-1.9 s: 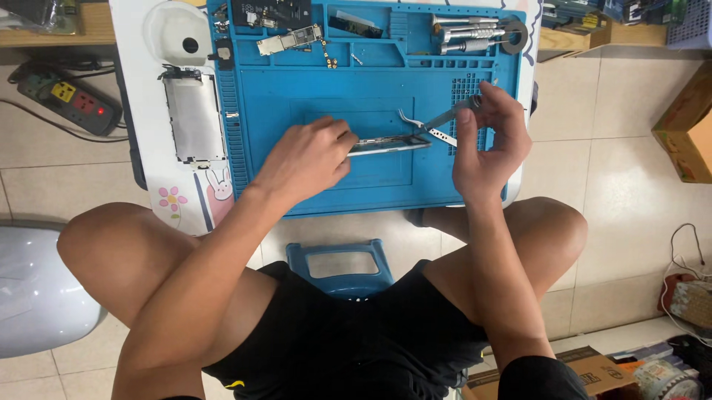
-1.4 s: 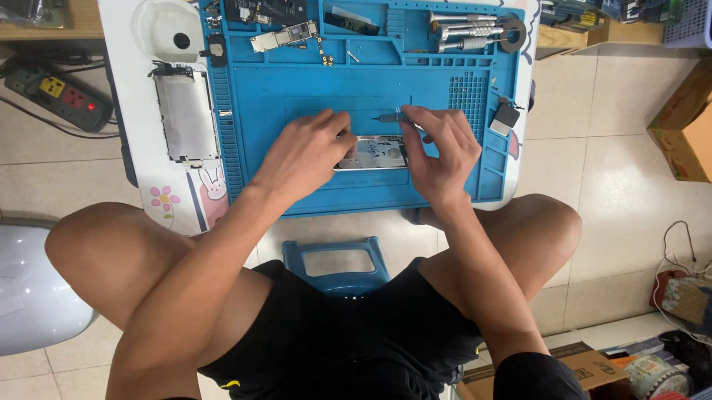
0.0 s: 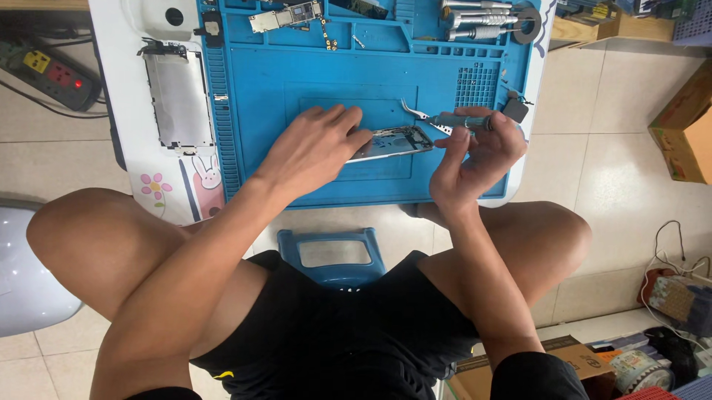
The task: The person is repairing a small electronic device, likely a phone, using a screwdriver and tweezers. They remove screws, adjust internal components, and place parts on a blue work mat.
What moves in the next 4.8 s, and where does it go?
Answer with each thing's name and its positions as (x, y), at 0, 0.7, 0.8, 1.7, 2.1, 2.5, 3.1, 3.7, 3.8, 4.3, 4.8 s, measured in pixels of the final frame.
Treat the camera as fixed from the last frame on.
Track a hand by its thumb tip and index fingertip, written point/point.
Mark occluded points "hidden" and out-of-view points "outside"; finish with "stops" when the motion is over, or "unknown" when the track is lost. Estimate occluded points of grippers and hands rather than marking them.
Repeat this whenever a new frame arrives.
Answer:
silver phone housing: (387, 143) (381, 146) (380, 146) stops
light blue screwdriver: (454, 121) (407, 133) (406, 133) (400, 135) (388, 138) (384, 136) (395, 134) (393, 141) (387, 139) stops
left hand: (347, 139)/(359, 142) (342, 152)/(357, 138) (342, 153)/(356, 138) (343, 150)/(359, 136) (346, 152)/(357, 136) (344, 151)/(357, 137) (341, 150)/(355, 137) (344, 145)/(354, 139) stops
right hand: (466, 131)/(500, 114) (404, 137)/(420, 125) (402, 138)/(417, 124) (395, 139)/(406, 128) (381, 143)/(394, 139) (387, 138)/(387, 133) (389, 134)/(401, 126) (380, 149)/(394, 142) (383, 143)/(396, 140) (379, 148)/(374, 147) (388, 139)/(386, 132)

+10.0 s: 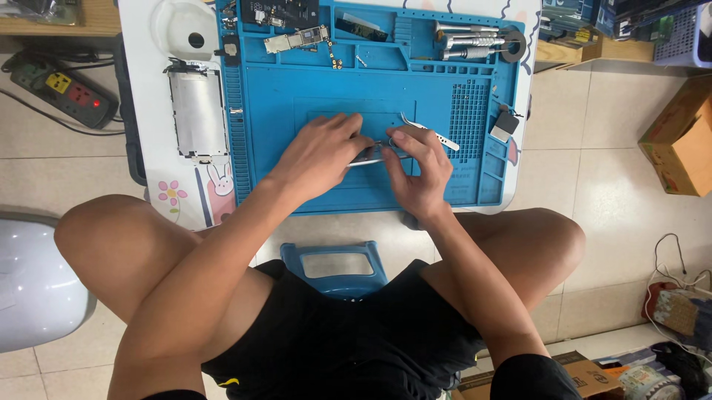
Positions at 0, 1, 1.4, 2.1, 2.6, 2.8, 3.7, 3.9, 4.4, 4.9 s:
light blue screwdriver: (392, 143) (392, 143) (395, 142) (407, 138) (428, 118) (428, 113) (406, 112) (390, 117) (366, 100) (350, 92)
left hand: (353, 153)/(359, 147) (353, 149)/(360, 147) (351, 153)/(361, 146) (352, 153)/(360, 147) (362, 187)/(364, 153) (357, 192)/(364, 155) (357, 192)/(368, 152) (385, 156)/(384, 139) (371, 110)/(374, 117) (348, 107)/(348, 100)
right hand: (386, 146)/(393, 131) (391, 145)/(395, 135) (394, 141)/(398, 129) (404, 139)/(419, 126) (435, 119)/(466, 106) (433, 114)/(459, 116) (418, 118)/(428, 141) (405, 127)/(417, 150) (406, 116)/(412, 118) (433, 129)/(434, 130)

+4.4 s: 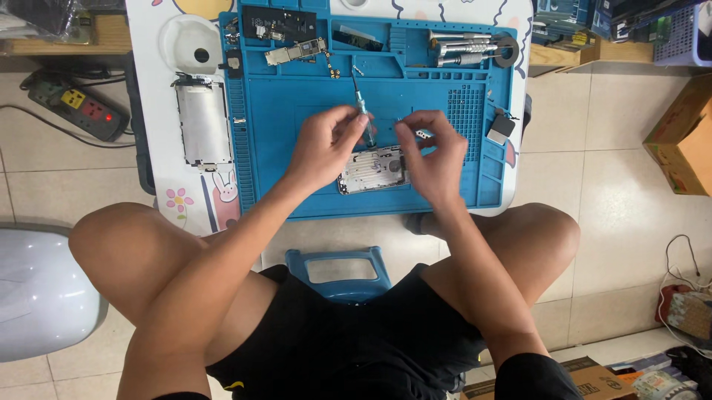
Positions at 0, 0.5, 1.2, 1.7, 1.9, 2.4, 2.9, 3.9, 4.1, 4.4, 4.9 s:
light blue screwdriver: (362, 108) (347, 101) stops
curved metal tweezers: (424, 133) (428, 137) (415, 124) (408, 98) (410, 94) (400, 94) (398, 99) (395, 97) (395, 97) (395, 96) (406, 93)
left hand: (366, 117)/(370, 124) (346, 115)/(346, 109) (348, 116)/(345, 103) (347, 118)/(344, 102) (346, 119)/(345, 105) (338, 113)/(342, 102) stops
right hand: (400, 122)/(407, 123) (428, 134)/(429, 135) (408, 124)/(411, 119) (401, 96)/(397, 93) (403, 93)/(400, 89) (396, 94)/(395, 84) (391, 96)/(390, 88) (390, 96)/(389, 91) (390, 95)/(389, 90) (390, 95)/(389, 90) (400, 90)/(399, 84)

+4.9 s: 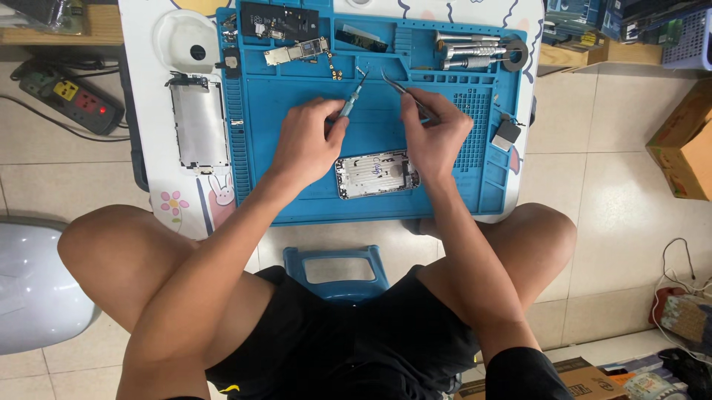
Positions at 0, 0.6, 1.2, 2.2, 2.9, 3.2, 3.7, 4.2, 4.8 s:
left hand: (344, 118)/(348, 105) (347, 121)/(351, 111) (338, 118)/(340, 105) (339, 122)/(340, 105) (341, 128)/(345, 109) (341, 129)/(345, 110) (340, 129)/(345, 110) (333, 127)/(343, 112) (333, 127)/(343, 112)
right hand: (407, 95)/(405, 89) (401, 98)/(397, 94) (404, 100)/(402, 93) (397, 100)/(394, 95) (400, 102)/(399, 97) (401, 102)/(399, 97) (404, 103)/(403, 97) (408, 108)/(405, 103) (406, 108)/(404, 104)

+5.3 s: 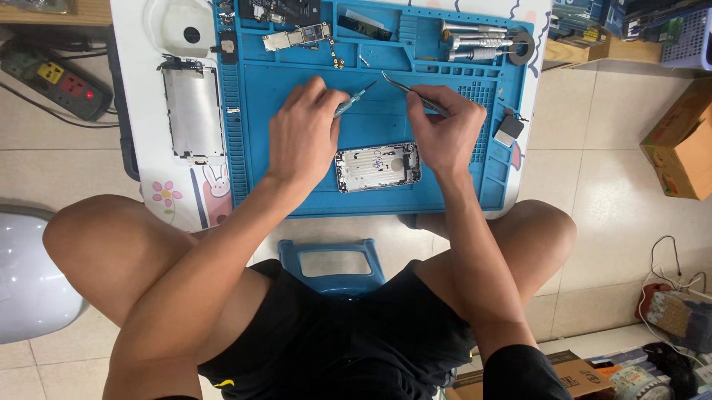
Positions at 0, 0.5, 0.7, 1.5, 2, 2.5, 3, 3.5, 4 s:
silver phone housing: (378, 167) (378, 167) (378, 167) (378, 167) (378, 167) (382, 169) (382, 158) (386, 152) (385, 147)
light blue screwdriver: (344, 106) (344, 108) (344, 108) (350, 104) (388, 126) (454, 168) (452, 135) (453, 143) (430, 142)
curved metal tweezers: (416, 96) (410, 77) (410, 74) (453, 101) (450, 144) (439, 132) stops
left hand: (333, 118)/(343, 102) (337, 120)/(342, 104) (337, 119)/(343, 104) (345, 111)/(353, 98) (379, 136)/(380, 125) (390, 222)/(394, 168) (362, 183)/(362, 147) (355, 158)/(360, 141) (347, 154)/(354, 147)
right hand: (414, 95)/(410, 87) (403, 74)/(402, 69) (404, 72)/(401, 69) (449, 97)/(448, 92) (446, 141)/(453, 129) (446, 159)/(438, 144) (467, 139)/(443, 126) (443, 135)/(441, 114) (419, 142)/(435, 126)

